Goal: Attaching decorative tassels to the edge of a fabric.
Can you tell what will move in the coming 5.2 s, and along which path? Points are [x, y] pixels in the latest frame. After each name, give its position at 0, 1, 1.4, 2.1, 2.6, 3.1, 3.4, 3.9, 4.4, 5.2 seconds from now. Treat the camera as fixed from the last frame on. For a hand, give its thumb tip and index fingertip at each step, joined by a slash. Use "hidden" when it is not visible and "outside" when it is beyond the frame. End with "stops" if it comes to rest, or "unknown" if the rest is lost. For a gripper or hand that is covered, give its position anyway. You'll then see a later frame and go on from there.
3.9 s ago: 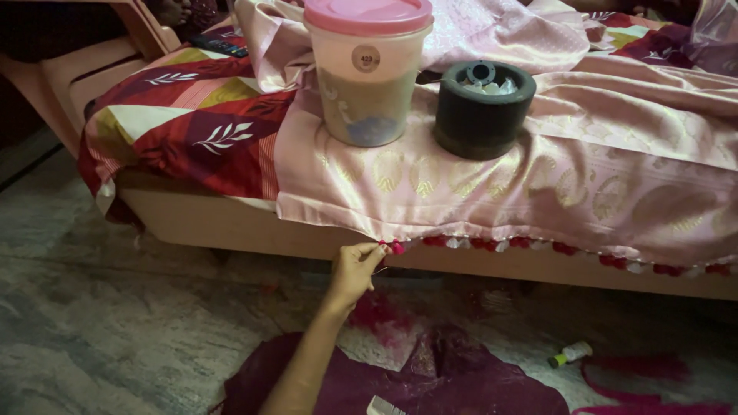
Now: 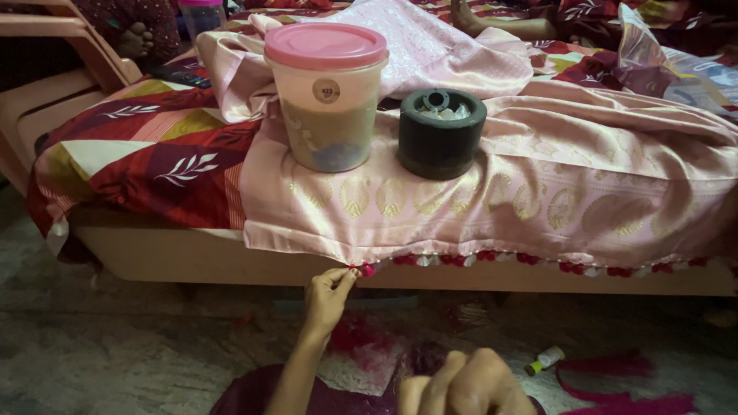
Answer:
left hand: [353, 272]/[356, 269] [355, 275]/[358, 272] [356, 274]/[359, 273] [354, 278]/[363, 278] [351, 282]/[345, 278] [345, 280]/[349, 281] [348, 283]/[353, 284] [342, 281]/[338, 275] [349, 285]/[356, 286] [345, 281]/[342, 280]
right hand: [498, 414]/outside [674, 385]/[648, 369] [448, 347]/[440, 351] [365, 273]/[366, 270] [331, 260]/[327, 256] [353, 282]/[349, 274] [362, 288]/[359, 279] [327, 273]/[334, 266] [360, 290]/[356, 279] [342, 280]/[339, 273]

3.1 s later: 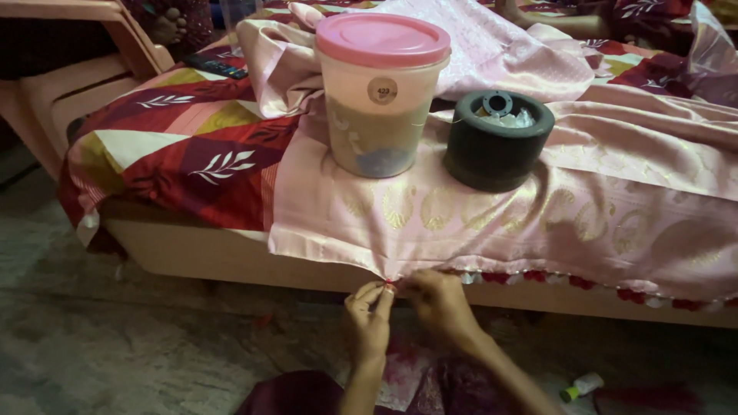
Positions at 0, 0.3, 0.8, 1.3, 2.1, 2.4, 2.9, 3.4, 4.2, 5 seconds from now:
right hand: [400, 293]/[396, 284] [409, 299]/[405, 289] [373, 281]/[380, 274] [404, 300]/[400, 288] [390, 291]/[387, 282] [401, 296]/[395, 285] [414, 297]/[401, 286] [409, 284]/[406, 284] [408, 283]/[401, 282] [408, 289]/[402, 280]

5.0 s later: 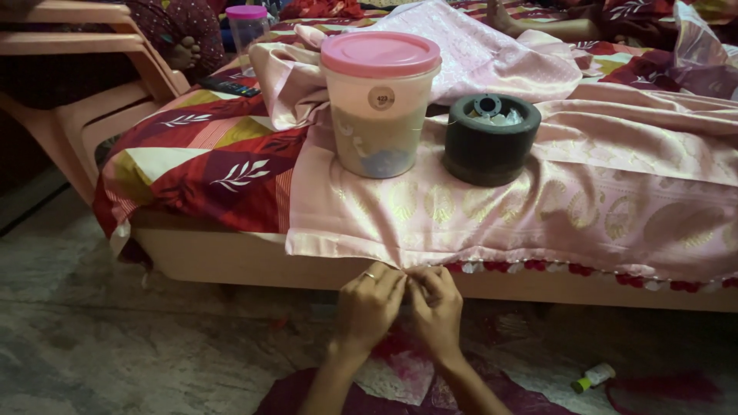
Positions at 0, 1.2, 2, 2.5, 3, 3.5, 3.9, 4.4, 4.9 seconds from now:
left hand: [400, 279]/[399, 275] [397, 279]/[400, 277] [394, 282]/[395, 282] [382, 275]/[381, 278] [379, 269]/[377, 273] [399, 279]/[399, 276] [396, 278]/[393, 275] [394, 275]/[392, 273] [384, 264]/[384, 266]
right hand: [413, 281]/[406, 273] [413, 288]/[407, 287] [405, 290]/[403, 280] [412, 289]/[405, 286] [410, 288]/[406, 287] [410, 288]/[409, 288] [411, 274]/[409, 260] [413, 273]/[409, 267] [414, 273]/[412, 272]

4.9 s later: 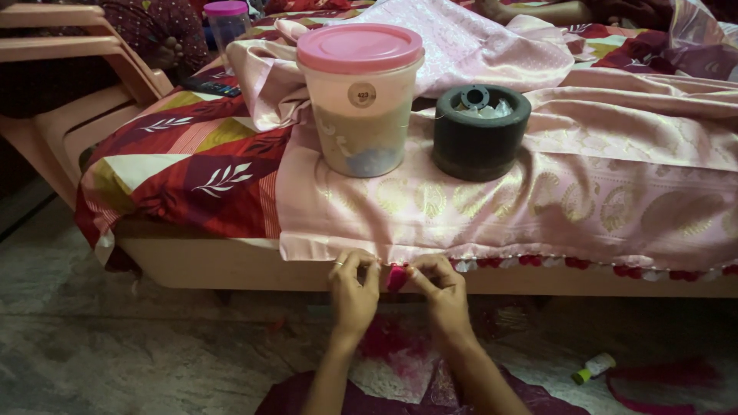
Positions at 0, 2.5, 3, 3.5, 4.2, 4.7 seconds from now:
left hand: [379, 264]/[378, 266] [374, 274]/[381, 275] [380, 280]/[383, 281] [382, 281]/[384, 283] [391, 269]/[397, 272] [393, 285]/[404, 287]

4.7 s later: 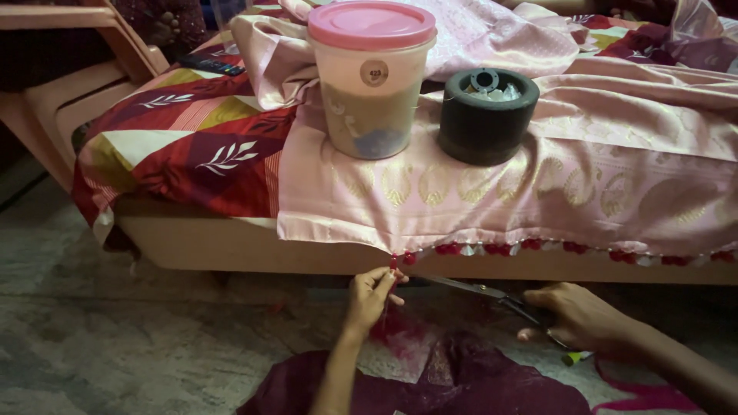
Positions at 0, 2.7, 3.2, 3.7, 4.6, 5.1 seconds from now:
red thread tassel: [393, 264] [387, 247] [387, 247] [387, 247] [390, 259] [388, 248]
left hand: [392, 271]/[402, 272] [367, 325]/[369, 320] [367, 286]/[355, 285] [381, 245]/[385, 248] [406, 258]/[402, 263] [359, 237]/[399, 227]
right hand: [519, 336]/[531, 321] [401, 406]/[394, 414] unknown

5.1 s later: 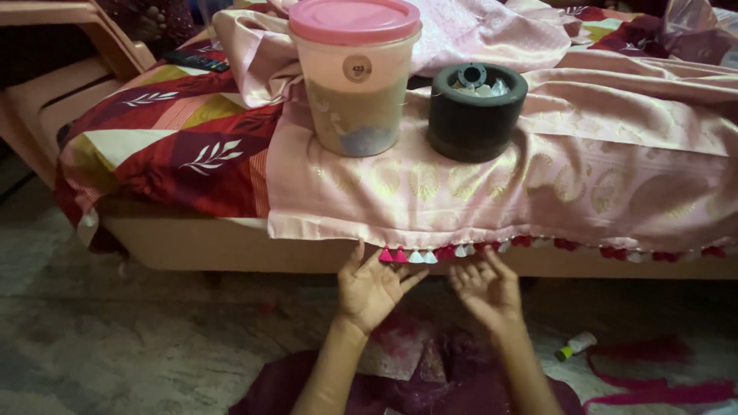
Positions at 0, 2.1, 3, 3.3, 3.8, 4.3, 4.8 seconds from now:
left hand: [357, 243]/[399, 231] [410, 255]/[405, 252] [410, 259]/[411, 255] [410, 255]/[413, 255] [410, 255]/[413, 255] [412, 255]/[415, 254] [416, 253]/[416, 251]
right hand: [487, 250]/[476, 252] outside/[541, 394] [577, 302]/[534, 280] [568, 296]/[537, 275] [560, 304]/[531, 277] [563, 306]/[541, 277] [551, 306]/[537, 277]

